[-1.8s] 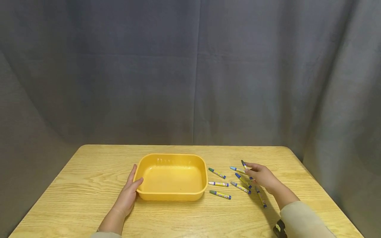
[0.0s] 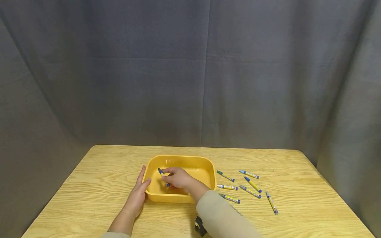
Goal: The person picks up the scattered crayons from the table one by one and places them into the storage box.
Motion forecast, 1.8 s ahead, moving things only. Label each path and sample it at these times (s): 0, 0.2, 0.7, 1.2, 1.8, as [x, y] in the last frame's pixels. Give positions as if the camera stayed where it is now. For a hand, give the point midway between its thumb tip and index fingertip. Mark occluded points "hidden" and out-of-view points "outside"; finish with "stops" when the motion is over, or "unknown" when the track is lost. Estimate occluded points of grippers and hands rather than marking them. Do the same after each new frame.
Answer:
dark-tipped crayon: [164, 177] [160, 180] [157, 186] [157, 187] [154, 190]
right hand: [163, 173] [159, 177] [158, 183] [159, 184] [165, 172]

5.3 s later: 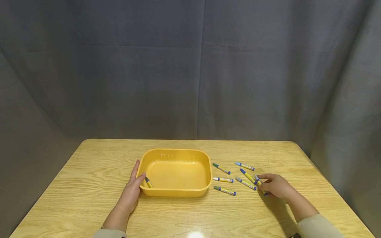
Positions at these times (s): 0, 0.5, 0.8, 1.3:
pale blue crayon: [261, 185] [242, 172] [230, 165] [210, 160]
right hand: [255, 178] [238, 166] [226, 160] [207, 154]

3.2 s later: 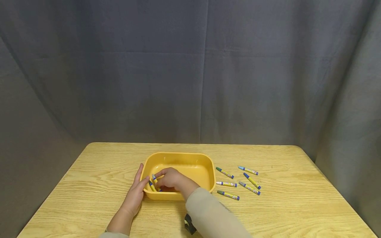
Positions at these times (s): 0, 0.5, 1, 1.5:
right hand: [157, 179] [158, 180] [159, 179] [172, 170]

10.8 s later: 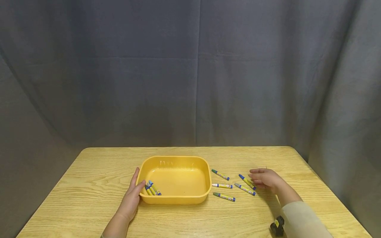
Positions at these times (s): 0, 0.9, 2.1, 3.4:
deep blue crayon: [247, 182] [248, 180] [224, 164] [173, 173]
right hand: [248, 171] [243, 177] [222, 162] [173, 169]

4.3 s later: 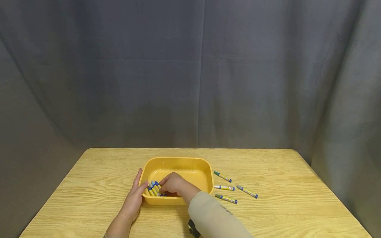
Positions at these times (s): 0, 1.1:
right hand: [162, 186] [171, 178]

